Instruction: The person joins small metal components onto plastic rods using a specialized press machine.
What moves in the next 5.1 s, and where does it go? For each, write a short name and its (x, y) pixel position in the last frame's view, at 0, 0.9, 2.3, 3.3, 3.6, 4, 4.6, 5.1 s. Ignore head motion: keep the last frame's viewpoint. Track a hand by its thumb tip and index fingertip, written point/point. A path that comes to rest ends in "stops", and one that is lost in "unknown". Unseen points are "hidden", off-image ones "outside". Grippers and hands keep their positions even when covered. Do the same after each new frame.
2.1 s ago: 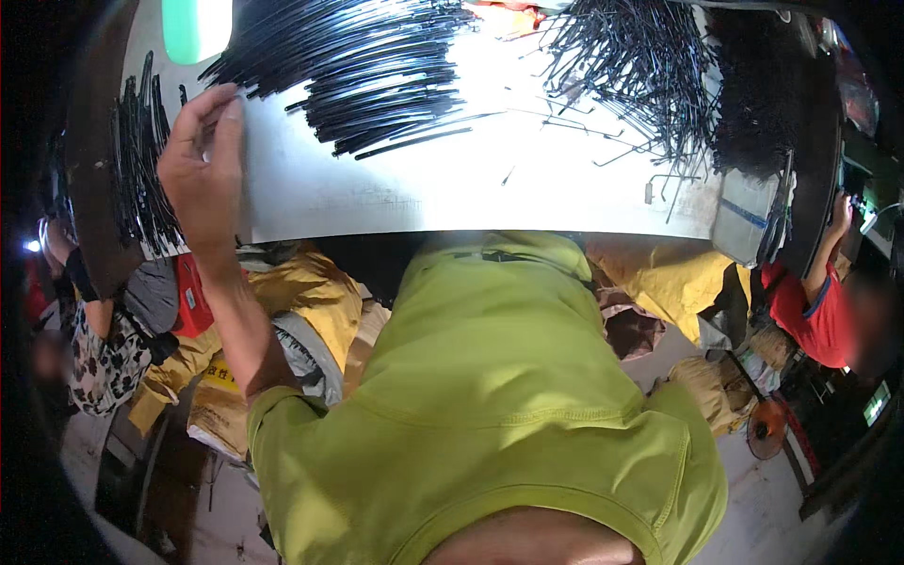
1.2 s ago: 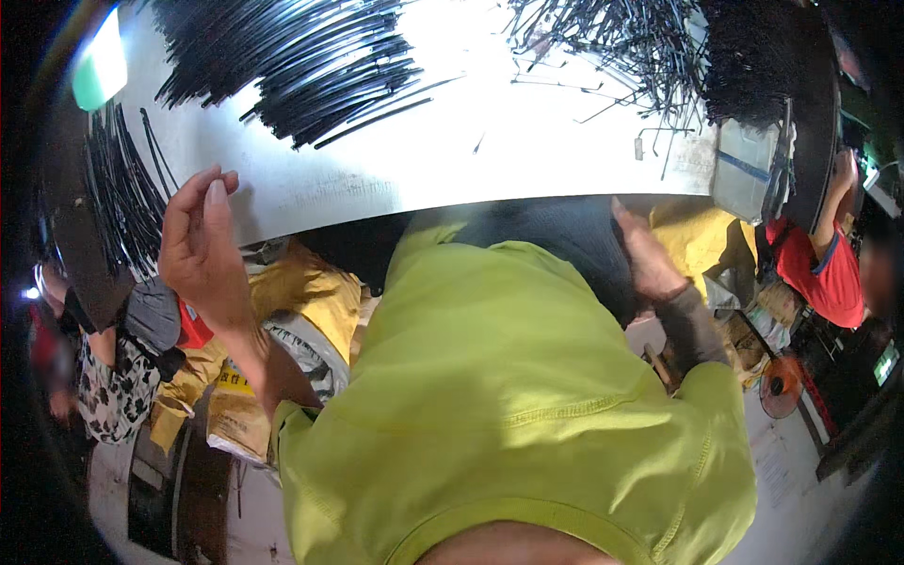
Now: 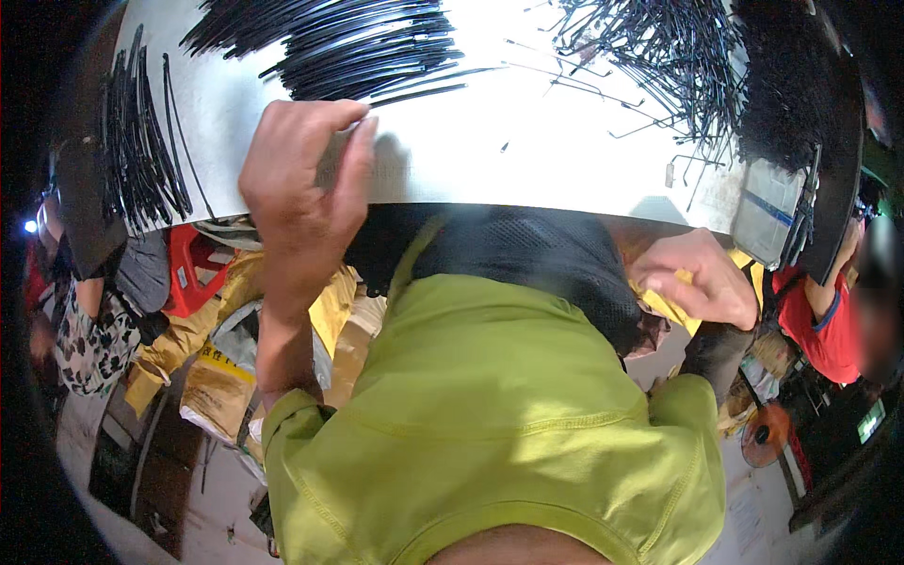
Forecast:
short black rod: (418, 93) (433, 90) outside outside outside outside (540, 92) (579, 5)
left hand: (357, 125)/(358, 108) (415, 113)/(413, 100) outside outside outside outside outside outside
right hand: (645, 270)/(645, 269) (560, 137)/(539, 111) (556, 26)/(543, 4) outside outside outside (550, 90)/(546, 69) outside

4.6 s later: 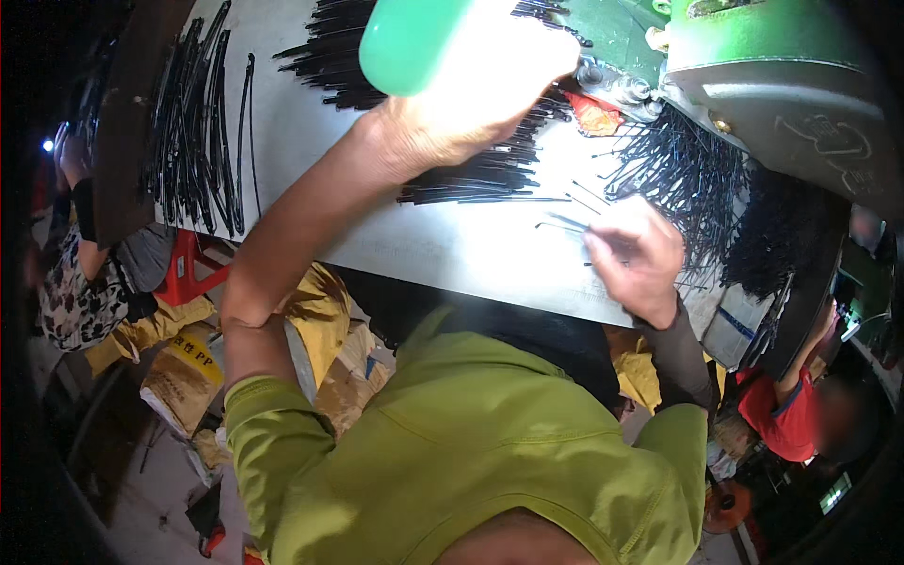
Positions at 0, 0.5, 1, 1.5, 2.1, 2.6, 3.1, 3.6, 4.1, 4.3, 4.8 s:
short black rod: (588, 232) (637, 168) (645, 156) (651, 149) (659, 142) (661, 140) (586, 145) hidden hidden hidden hidden
long black ribbed rod: hidden (450, 142) (453, 126) (458, 117) (459, 120) (457, 122) (560, 137) (614, 71) (622, 70) stops
thin bent metal wire: (632, 126) (627, 138) (642, 113) (647, 108) (648, 107) (646, 109) hidden hidden hidden hidden hidden
left hand: (541, 65)/(577, 48) (586, 107)/(609, 80) (594, 104)/(621, 81) (596, 105)/(625, 81) (607, 129)/(607, 86) (618, 130)/(618, 94) (557, 152)/(546, 157) (570, 59)/(592, 63) (585, 50)/(602, 63) (579, 56)/(594, 60) (586, 61)/(600, 70)
right hand: (594, 231)/(598, 218) (615, 158)/(617, 146) (628, 139)/(621, 129) (634, 135)/(628, 125) (633, 134)/(627, 124) (638, 136)/(624, 129) (650, 129)/(612, 111) (731, 152)/(707, 124) (731, 151)/(702, 117) stops

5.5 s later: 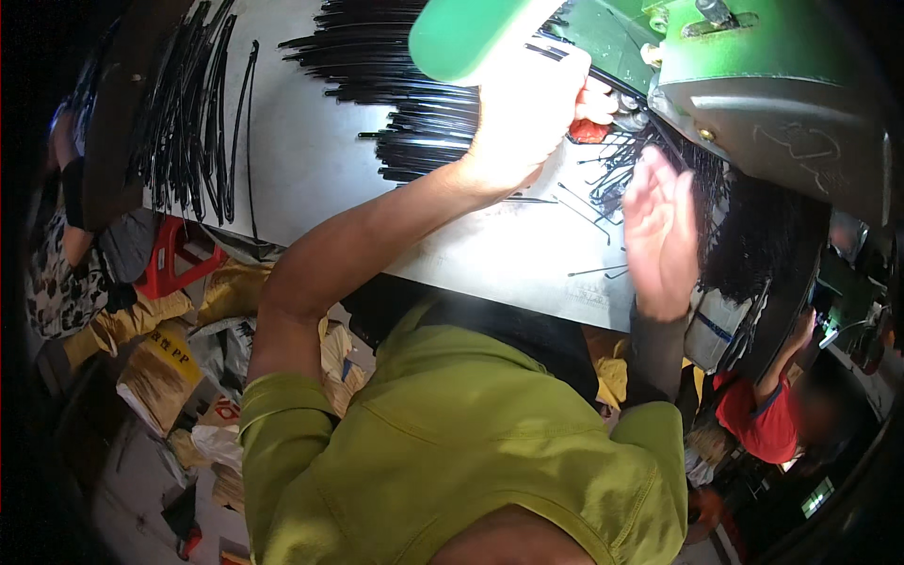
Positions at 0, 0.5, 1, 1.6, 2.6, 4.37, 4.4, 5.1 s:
long black ribbed rod: (619, 88) (606, 131) (580, 179) (592, 208) (495, 194) (543, 180) (540, 182) (563, 175)
thin black link rod: hidden hidden hidden hidden hidden (651, 199) (650, 199) (559, 257)
left hand: (583, 73)/(590, 67) (579, 110)/(595, 109) (561, 154)/(563, 151) (539, 159)/(551, 159) (462, 110)/(483, 121) (619, 127)/(627, 106) (618, 124)/(628, 104) (636, 113)/(632, 89)
right hand: (692, 180)/(654, 157) outside/(698, 564) outside (706, 304)/(712, 287) (764, 227)/(771, 226) (650, 129)/(623, 145) (649, 129)/(620, 147) (598, 169)/(572, 191)

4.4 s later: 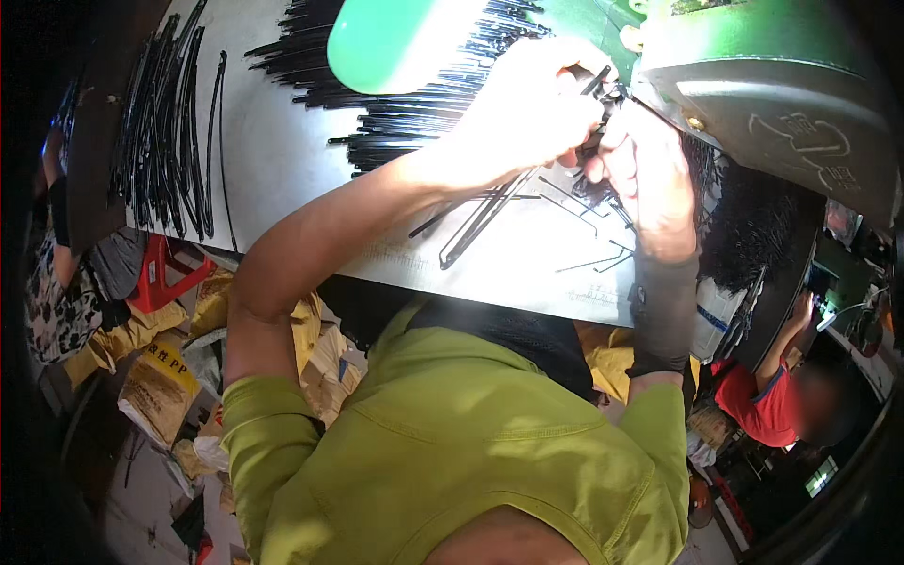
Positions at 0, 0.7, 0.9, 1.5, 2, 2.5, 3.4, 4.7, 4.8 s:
long black ribbed rod: (520, 178) (544, 169) (544, 175) (542, 215) (505, 232) (486, 232) (487, 244) (539, 215) (539, 214)
thin black link rod: (637, 191) (544, 254) (550, 258) (529, 276) (500, 261) (472, 260) (462, 295) (527, 262) (526, 264)
left hand: (601, 114)/(610, 92) (620, 102)/(615, 77) (617, 104)/(607, 79) (607, 120)/(601, 98) (577, 156)/(592, 125) (564, 163)/(575, 142) (557, 186)/(555, 187) (608, 131)/(604, 101) (608, 131)/(601, 98)
right hand: (635, 117)/(605, 138) (581, 162)/(554, 185) (593, 153)/(554, 194) (582, 187)/(559, 184) (614, 131)/(607, 110) (602, 143)/(598, 126) (593, 162)/(598, 157) (584, 171)/(561, 190) (587, 170)/(561, 188)

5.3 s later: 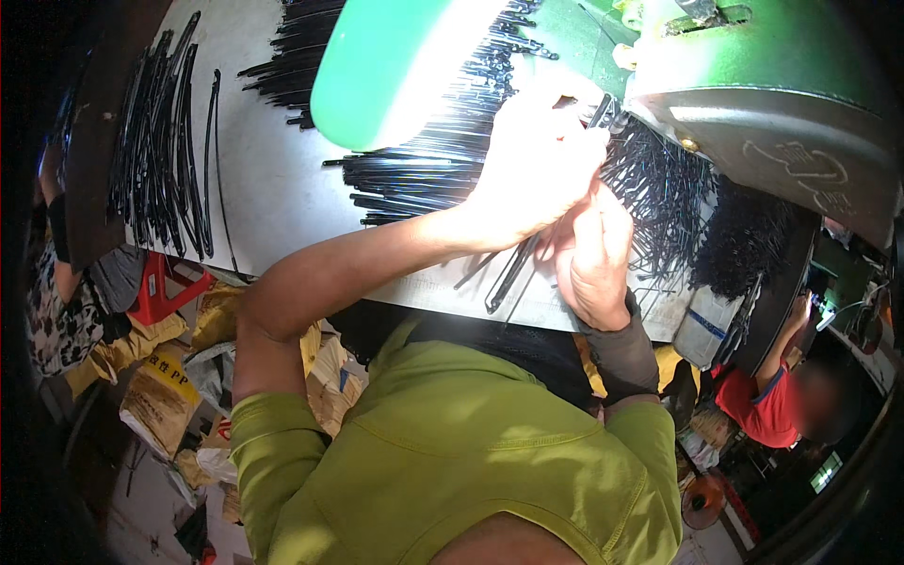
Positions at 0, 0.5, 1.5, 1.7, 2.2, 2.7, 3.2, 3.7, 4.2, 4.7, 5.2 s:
long black ribbed rod: (537, 236) (549, 227) (536, 220) (452, 227) hidden hidden hidden hidden hidden hidden hidden
thin black link rod: (528, 282) (538, 299) (532, 303) (466, 291) hidden hidden hidden hidden hidden hidden hidden
short black rod: hidden hidden hidden hidden hidden hidden hidden (490, 204) (562, 107) (579, 107) (612, 105)
thin bent metal wire: hidden hidden hidden hidden hidden hidden hidden (577, 200) (581, 165) (584, 125) (611, 119)
left hand: (601, 156)/(602, 151) (601, 142)/(600, 135) (589, 136)/(596, 135) (489, 125)/(501, 88) (160, 151)/(155, 134) (409, 221)/(404, 219) (482, 238)/(493, 219) (473, 237)/(499, 216) (539, 123)/(558, 103) (561, 134)/(574, 101) (584, 142)/(601, 117)
right hand: (580, 194)/(550, 180) (595, 186)/(564, 182) (584, 192)/(559, 207) (583, 209)/(559, 226) (619, 222)/(598, 236) (564, 242)/(562, 226) (589, 218)/(593, 212) (586, 208)/(585, 199) (567, 177)/(563, 166) (577, 143)/(576, 137) (604, 139)/(596, 129)

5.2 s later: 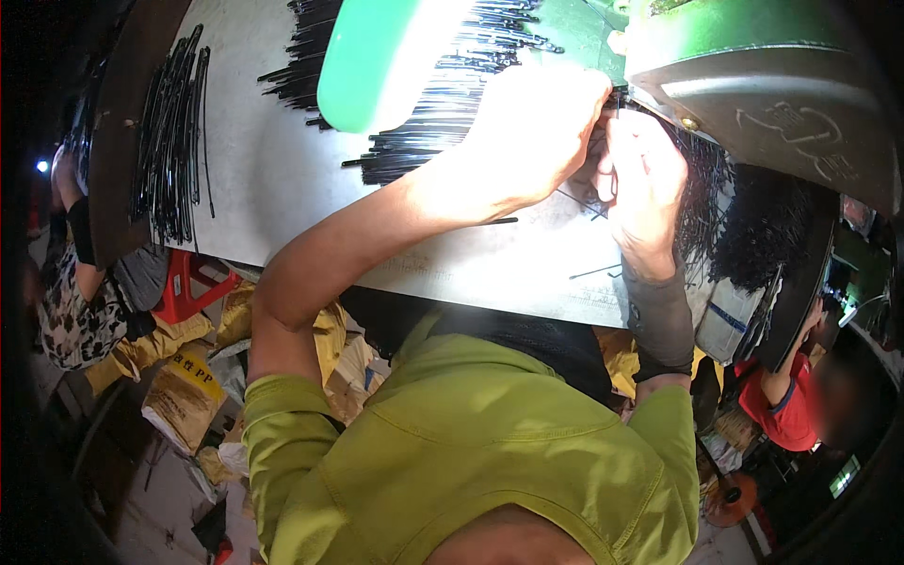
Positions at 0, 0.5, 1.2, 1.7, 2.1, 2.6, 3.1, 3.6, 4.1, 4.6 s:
short black rod: (614, 93) (591, 164) (562, 239) (604, 179) (609, 156) (618, 159) (615, 154) (616, 150) (637, 143) (549, 138)
thin bent metal wire: (619, 109) hidden hidden (595, 145) (603, 120) (622, 110) (618, 108) (617, 108) (622, 114) hidden
long black ribbed rod: hidden hidden hidden (565, 90) (571, 88) (561, 80) (559, 77) (562, 78) (608, 103) (524, 127)
left hand: (590, 131)/(604, 105) (563, 141)/(592, 104) (461, 41)/(466, 25) (514, 91)/(569, 67) (528, 102)/(572, 73) (542, 109)/(588, 81) (538, 113)/(590, 81) (552, 112)/(598, 81) (550, 147)/(584, 91) (500, 143)/(494, 172)
right hand: (613, 129)/(605, 120) (616, 120)/(586, 125) (576, 235)/(576, 225) (586, 169)/(588, 160) (589, 146)/(589, 130) (603, 142)/(595, 130) (600, 137)/(593, 131) (598, 136)/(590, 131) (613, 139)/(594, 134) (598, 126)/(567, 112)

